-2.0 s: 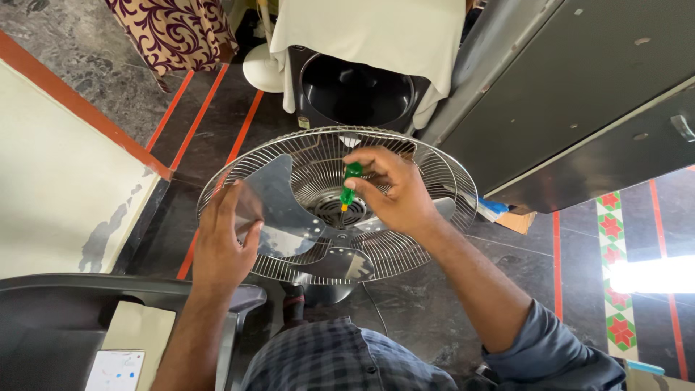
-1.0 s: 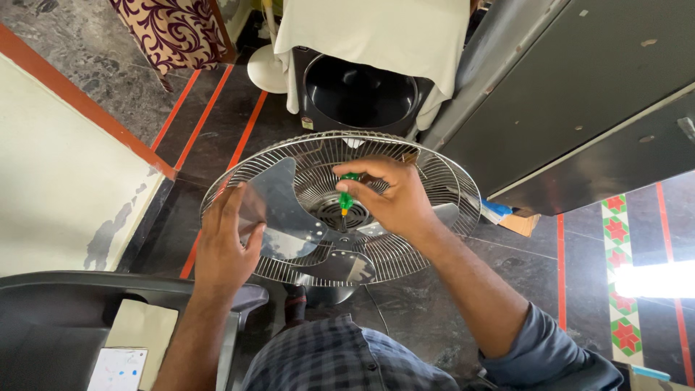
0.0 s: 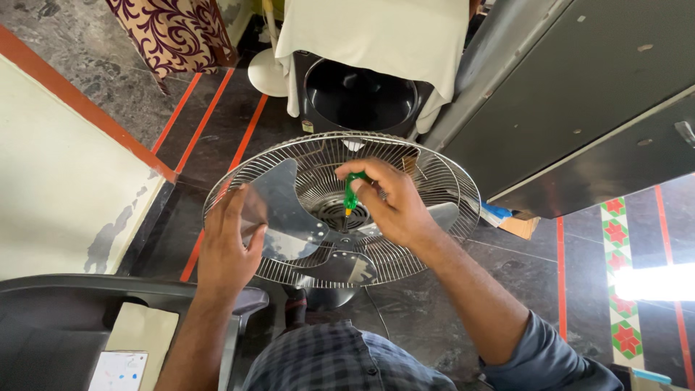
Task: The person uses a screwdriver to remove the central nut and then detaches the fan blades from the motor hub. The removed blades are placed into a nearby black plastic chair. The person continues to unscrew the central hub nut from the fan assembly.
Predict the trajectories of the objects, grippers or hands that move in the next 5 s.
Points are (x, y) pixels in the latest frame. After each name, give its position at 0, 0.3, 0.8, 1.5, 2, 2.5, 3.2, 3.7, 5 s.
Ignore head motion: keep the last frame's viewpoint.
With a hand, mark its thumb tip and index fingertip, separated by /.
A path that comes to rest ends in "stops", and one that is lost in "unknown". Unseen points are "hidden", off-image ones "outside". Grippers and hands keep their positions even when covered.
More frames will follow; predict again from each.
green-handled screwdriver: (350, 203) (351, 203) (351, 204) (307, 209) (389, 345) stops
left hand: (265, 228)/(242, 186) (267, 229)/(244, 186) (268, 229)/(244, 186) (267, 227)/(249, 183) (270, 223)/(267, 196) (269, 221)/(266, 193) (275, 222)/(270, 193) (316, 256)/(312, 228) (413, 333)/(422, 308)
right hand: (353, 186)/(341, 172) (346, 188)/(347, 160) (344, 191)/(345, 164) (311, 223)/(313, 190) (297, 253)/(294, 228) (309, 250)/(310, 243) (331, 259)/(331, 250) (372, 261)/(372, 253) (449, 326)/(449, 322)

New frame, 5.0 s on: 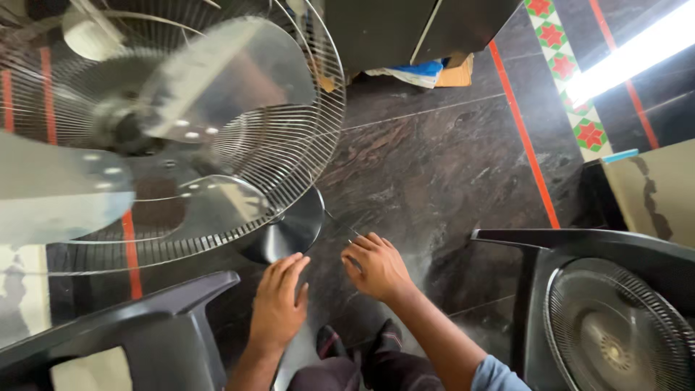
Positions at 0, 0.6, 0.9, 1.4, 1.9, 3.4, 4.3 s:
green-handled screwdriver: (351, 266) (351, 266) (361, 267) (360, 276) (356, 271) (213, 244) (179, 244)
left hand: (306, 286)/(304, 257) (354, 271)/(357, 254) (351, 266)/(355, 253) (352, 266)/(355, 251) (343, 269)/(346, 261) (170, 294)/(160, 273) (163, 273)/(165, 243)
right hand: (346, 261)/(346, 256) (367, 264)/(367, 260) (362, 268)/(367, 260) (364, 271)/(368, 264) (360, 274)/(362, 265) (183, 272)/(177, 230) (114, 264)/(117, 220)

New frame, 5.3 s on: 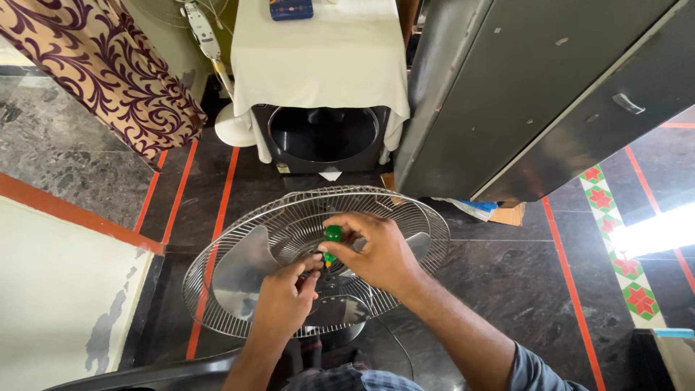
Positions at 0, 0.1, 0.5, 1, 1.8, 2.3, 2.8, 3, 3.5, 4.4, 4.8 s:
left hand: (317, 274)/(319, 254) (321, 274)/(322, 256) (327, 271)/(328, 258) (328, 270)/(329, 261) (330, 269)/(330, 260) (331, 271)/(326, 262) (324, 282)/(325, 274) (326, 282)/(325, 277) (322, 281)/(324, 277) (317, 280)/(321, 271) (325, 282)/(330, 275)
right hand: (323, 249)/(327, 223) (324, 249)/(327, 223) (322, 250)/(323, 225) (322, 250)/(325, 224) (323, 251)/(315, 227) (317, 247)/(325, 225) (318, 249)/(307, 231) (310, 250)/(318, 226) (318, 247)/(304, 235) (314, 246)/(325, 222) (316, 253)/(318, 237)

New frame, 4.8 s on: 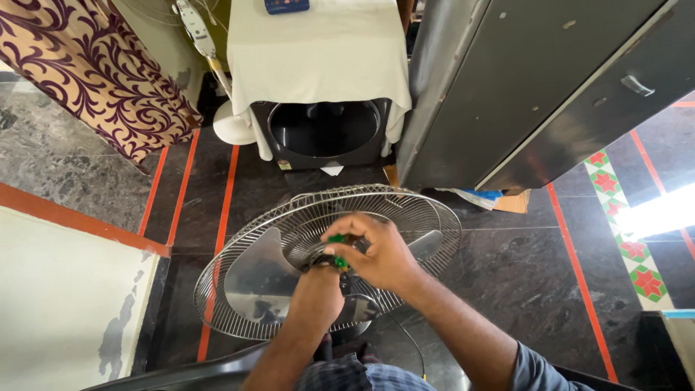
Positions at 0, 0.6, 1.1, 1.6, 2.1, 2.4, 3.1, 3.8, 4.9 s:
green-handled screwdriver: (340, 260) (342, 255) (343, 251) (345, 250) (345, 251) (345, 251) (347, 251) stops
left hand: (334, 280)/(338, 273) (333, 271)/(335, 274) (333, 272)/(332, 277) (331, 275)/(330, 277) (331, 275)/(325, 267) (330, 274)/(330, 271) (331, 278)/(327, 271) (331, 279)/(323, 267) (321, 277)/(313, 268)
right hand: (327, 250)/(329, 234) (334, 241)/(336, 226) (336, 236)/(339, 223) (337, 236)/(341, 224) (337, 235)/(341, 226) (338, 235)/(342, 225) (340, 234)/(344, 225) (342, 234)/(347, 225) (347, 236)/(351, 226)

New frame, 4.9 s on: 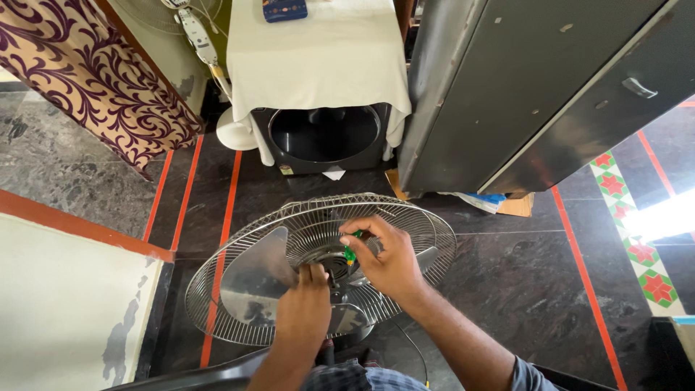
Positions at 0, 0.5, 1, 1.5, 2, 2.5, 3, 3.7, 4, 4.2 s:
green-handled screwdriver: (350, 253) (346, 255) (350, 256) (280, 315) outside outside outside outside stops
left hand: (321, 280)/(314, 271) (322, 277)/(314, 274) (307, 288)/(299, 287) (242, 336)/(237, 332) outside outside outside outside outside outside
right hand: (344, 240)/(349, 230) (343, 243)/(348, 233) (351, 245)/(356, 238) (275, 307)/(283, 295) outside outside outside outside stops

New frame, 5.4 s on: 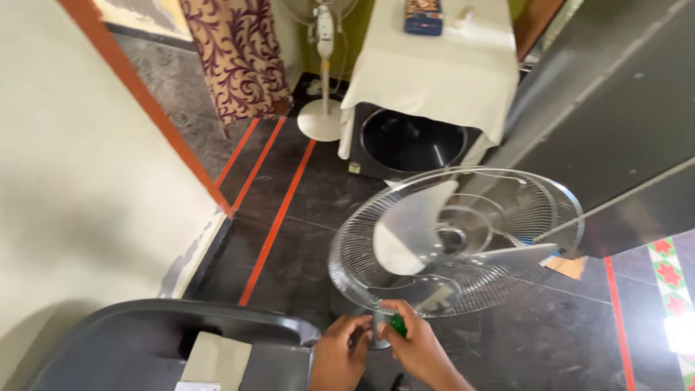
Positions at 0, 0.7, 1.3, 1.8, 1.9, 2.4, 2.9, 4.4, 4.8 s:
green-handled screwdriver: (397, 326) (453, 309) (448, 296) (448, 297) (447, 297) (442, 297) (446, 290) (444, 279) (444, 279)
three-blade metal fan rotor: (447, 258) (447, 258) (433, 245) (435, 245) (435, 244) (435, 245) (441, 241) (435, 256) (437, 257)
left hand: (367, 336)/(368, 320) (412, 276)/(401, 258) (418, 257)/(407, 253) (422, 254)/(413, 255) (422, 254)/(412, 254) (423, 255)/(410, 254) (421, 267)/(426, 250) (407, 267)/(405, 250) (411, 269)/(409, 252)
right hand: (381, 328)/(382, 306) (432, 276)/(431, 264) (429, 259)/(425, 261) (430, 258)/(426, 265) (429, 258)/(426, 267) (428, 259)/(427, 266) (429, 257)/(430, 264) (437, 272)/(436, 259) (437, 274)/(436, 262)

